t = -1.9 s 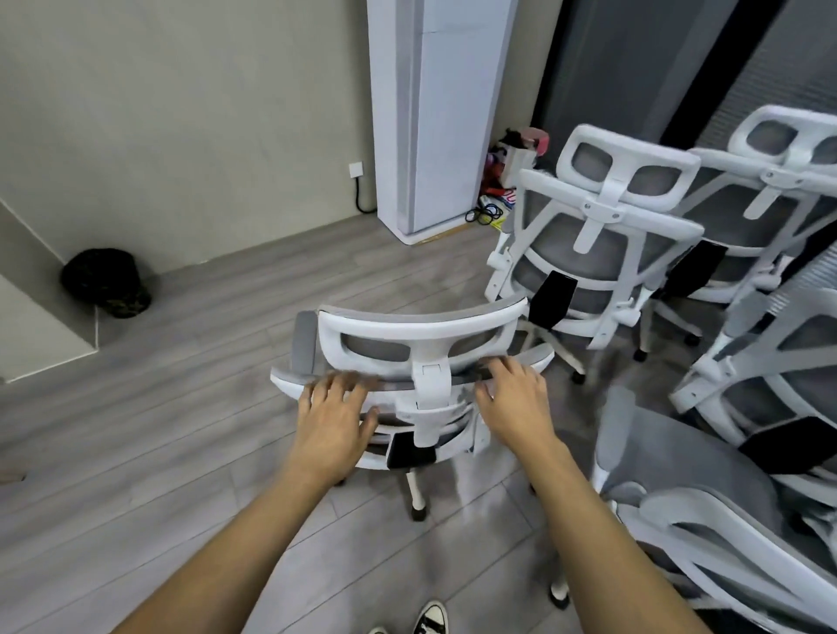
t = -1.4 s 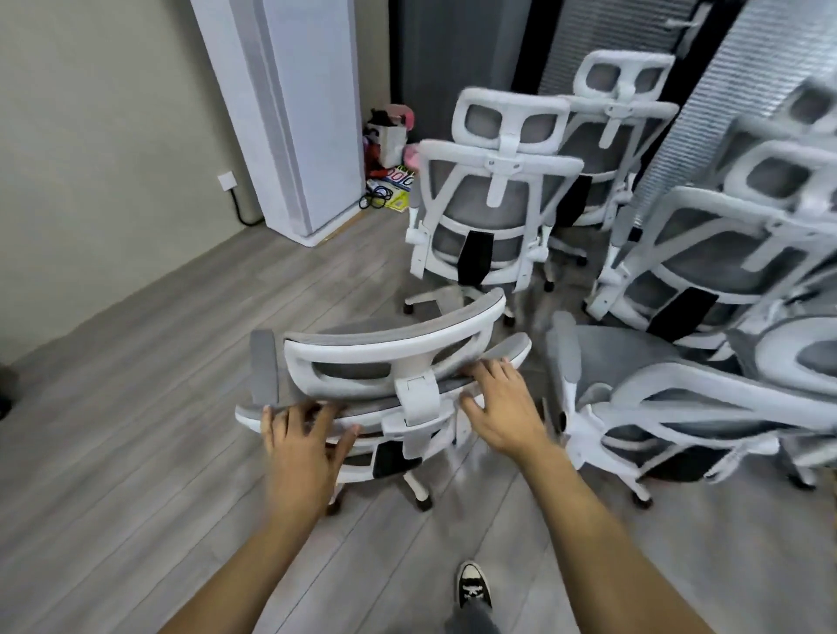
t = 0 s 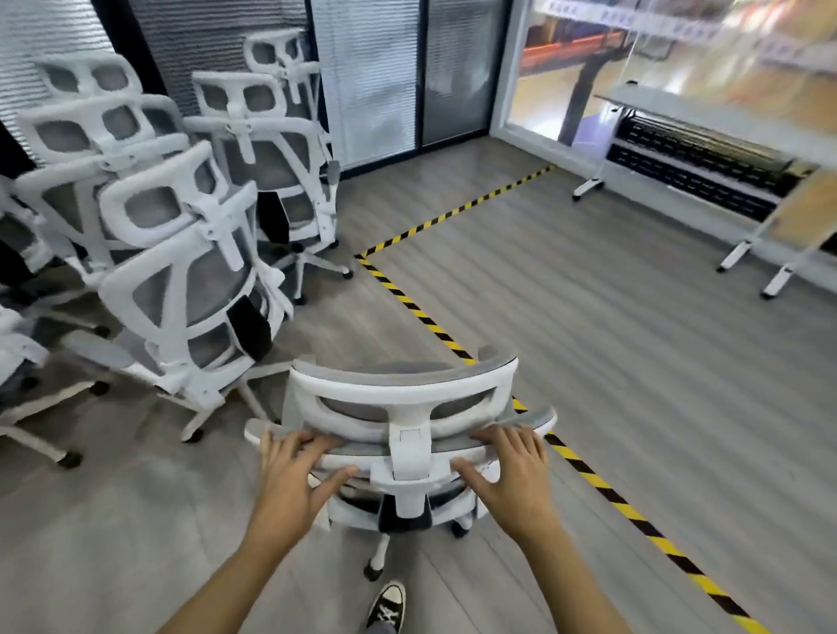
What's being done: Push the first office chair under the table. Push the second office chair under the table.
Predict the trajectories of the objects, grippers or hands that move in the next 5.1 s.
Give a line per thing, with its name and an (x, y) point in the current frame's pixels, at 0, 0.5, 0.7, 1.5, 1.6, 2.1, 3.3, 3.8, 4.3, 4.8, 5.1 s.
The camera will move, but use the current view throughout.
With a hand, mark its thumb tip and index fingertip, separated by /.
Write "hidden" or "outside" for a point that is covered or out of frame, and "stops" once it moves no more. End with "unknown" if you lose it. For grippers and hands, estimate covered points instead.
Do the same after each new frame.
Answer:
white office chair with gray mesh: (403, 464) (524, 399) (569, 385) (753, 356) (778, 353) outside outside outside outside stops
left hand: (352, 465)/(343, 443) (521, 333)/(513, 325) (579, 303)/(572, 295) (803, 239)/(805, 231) (831, 231)/(833, 225) outside outside outside outside outside outside
right hand: (457, 459)/(475, 441) (598, 363)/(615, 362) (665, 342)/(679, 343) outside outside outside outside outside outside outside outside

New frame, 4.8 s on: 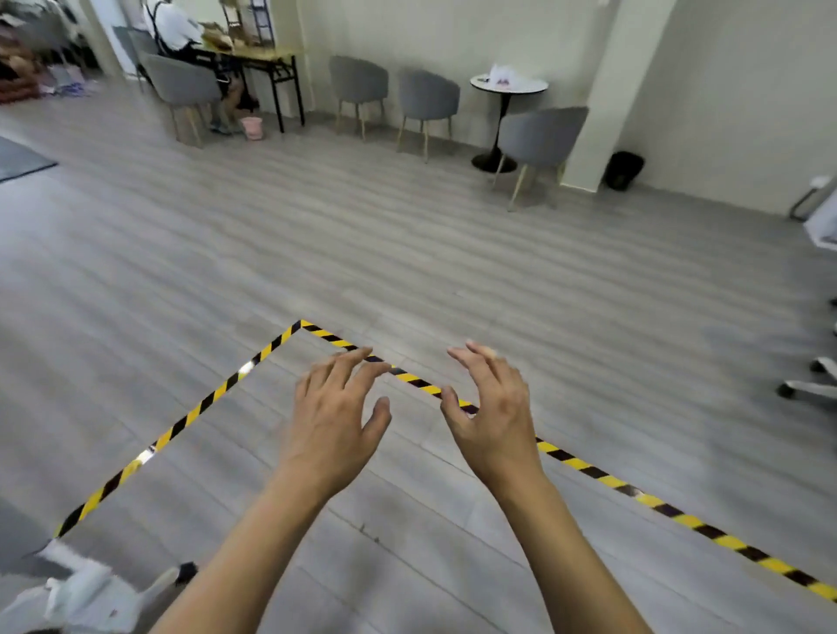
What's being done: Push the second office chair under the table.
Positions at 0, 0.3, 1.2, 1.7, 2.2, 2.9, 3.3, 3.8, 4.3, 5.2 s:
white office chair with gray mesh: hidden outside outside outside outside outside outside outside outside (811, 358)
left hand: (384, 398)/(387, 365) (582, 364)/(585, 340) outside outside outside outside outside outside outside outside
right hand: (447, 389)/(452, 351) (642, 371)/(650, 338) outside outside outside outside outside outside outside (831, 289)/(794, 285)

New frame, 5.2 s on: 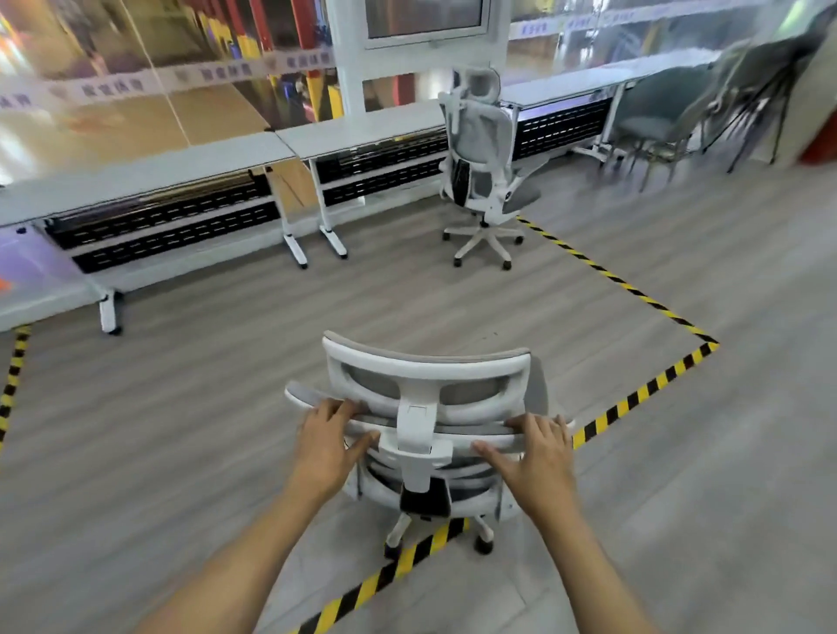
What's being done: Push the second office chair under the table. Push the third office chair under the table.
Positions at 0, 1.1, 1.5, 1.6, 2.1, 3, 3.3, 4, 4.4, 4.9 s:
white office chair with gray mesh: (421, 447) (522, 210) (564, 172) (572, 164) (591, 140) (598, 101) (598, 101) hidden hidden hidden
left hand: (376, 430)/(363, 407) (507, 185)/(508, 179) (550, 154)/(550, 151) (558, 150)/(557, 147) (577, 135)/(580, 132) (640, 130)/(656, 125) (675, 162)/(696, 158) (751, 363)/(796, 383) outside unknown
right hand: (475, 444)/(507, 430) (553, 206)/(569, 206) (591, 172)/(605, 176) (598, 167)/(612, 169) (619, 150)/(631, 154) (657, 145)/(677, 138) (684, 178)/(713, 173) (716, 398)/(766, 423) outside unknown

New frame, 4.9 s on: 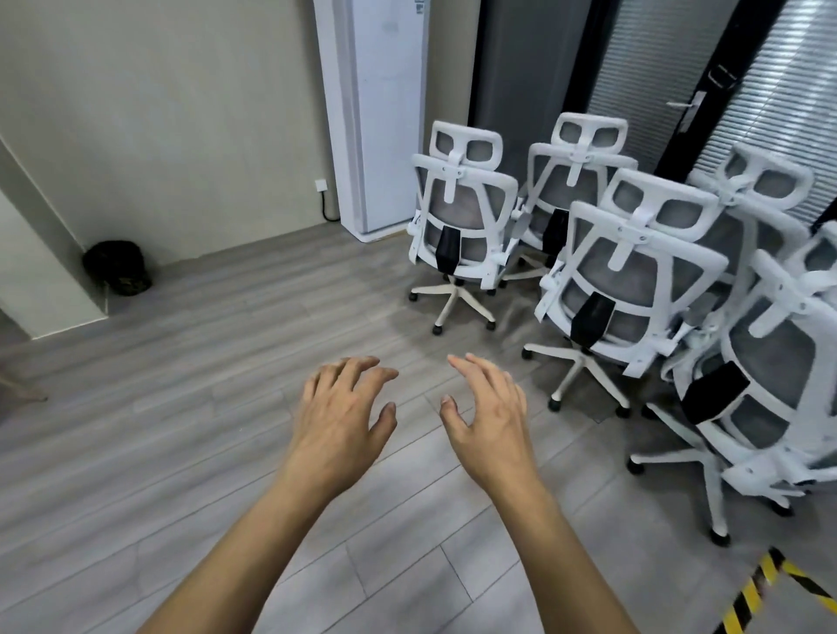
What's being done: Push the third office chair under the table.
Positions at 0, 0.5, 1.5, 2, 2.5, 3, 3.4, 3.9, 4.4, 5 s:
white office chair with gray mesh: (458, 220) (458, 220) (458, 220) (459, 215) (447, 223) (426, 234) (416, 259) (415, 320) (428, 441) outside
left hand: (393, 397)/(394, 366) (415, 249)/(415, 237) (426, 151)/(428, 146) (431, 156)/(436, 152) (422, 167)/(424, 165) (398, 170)/(404, 172) (393, 195)/(400, 194) (403, 245)/(415, 249) (433, 355)/(451, 361) outside
right hand: (450, 389)/(453, 349) (456, 251)/(455, 230) (463, 155)/(466, 148) (466, 166)/(473, 161) (453, 175)/(463, 174) (414, 189)/(427, 189) (391, 212)/(398, 214) (378, 273)/(384, 281) (367, 415)/(376, 425) outside

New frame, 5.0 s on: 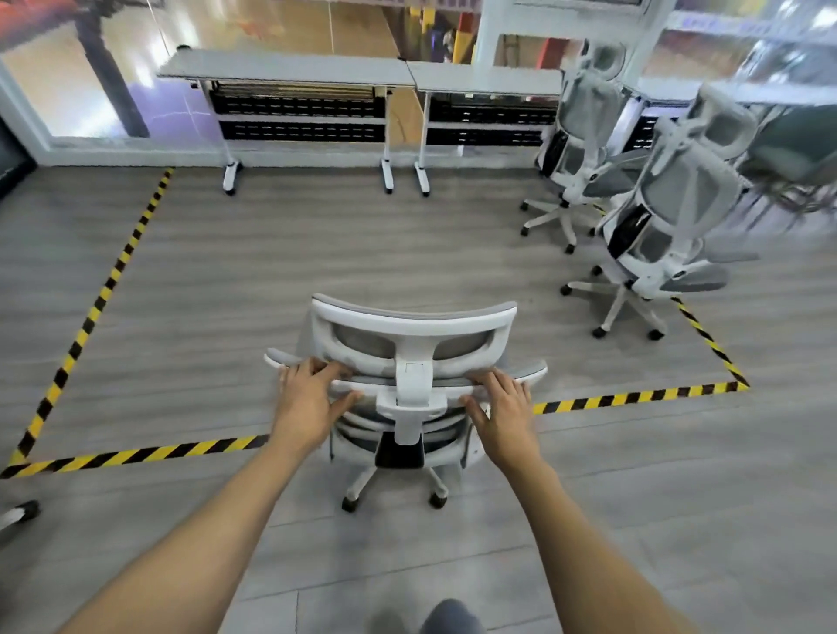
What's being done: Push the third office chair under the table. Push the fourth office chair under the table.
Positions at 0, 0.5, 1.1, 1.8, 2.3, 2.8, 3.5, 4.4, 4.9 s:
white office chair with gray mesh: (405, 405) (480, 247) (477, 154) (457, 102) (445, 78) (443, 67) (467, 171) stops
left hand: (359, 388)/(351, 370) (447, 236)/(440, 226) (453, 143)/(449, 137) (438, 86)/(438, 85) (433, 65)/(437, 66) (431, 61)/(439, 55) (441, 51)/(449, 49) (383, 93)/(390, 92) (264, 155)/(259, 159)
right hand: (468, 389)/(471, 375) (519, 243)/(520, 236) (507, 152)/(508, 148) (476, 100)/(490, 106) (461, 81)/(467, 85) (454, 73)/(463, 73) (453, 62)/(463, 56) (366, 103)/(375, 100) (212, 160)/(202, 160)

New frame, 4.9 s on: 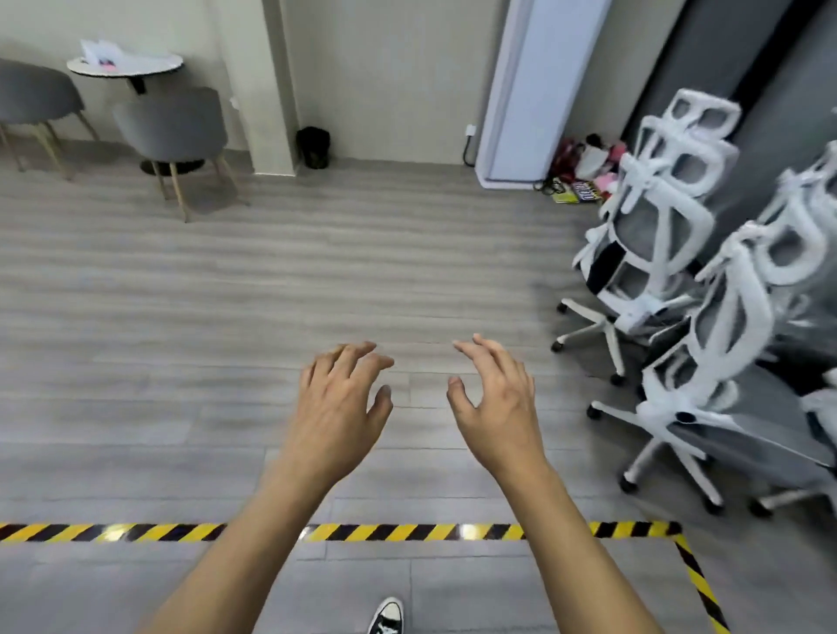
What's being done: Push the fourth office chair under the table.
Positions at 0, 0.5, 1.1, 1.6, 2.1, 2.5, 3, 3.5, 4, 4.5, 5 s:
white office chair with gray mesh: (726, 340) (726, 340) (726, 340) (726, 340) (712, 336) (704, 347) (688, 359) (635, 414) (544, 505) (406, 607) outside
left hand: (383, 388)/(386, 363) (570, 290)/(578, 277) (662, 218)/(670, 211) (701, 197)/(712, 195) (745, 219)/(762, 217) (744, 226)/(753, 232) (723, 232)/(740, 240) (690, 273)/(713, 291) (631, 355)/(651, 389) (511, 503)/(510, 558) outside
right hand: (457, 377)/(458, 344) (632, 302)/(641, 282) (719, 229)/(729, 215) (740, 221)/(752, 214) (757, 250)/(769, 253) (747, 253)/(754, 267) (720, 251)/(723, 266) (654, 286)/(645, 302) (565, 349)/(534, 373) (421, 452)/(387, 459) (179, 557)/(152, 540)

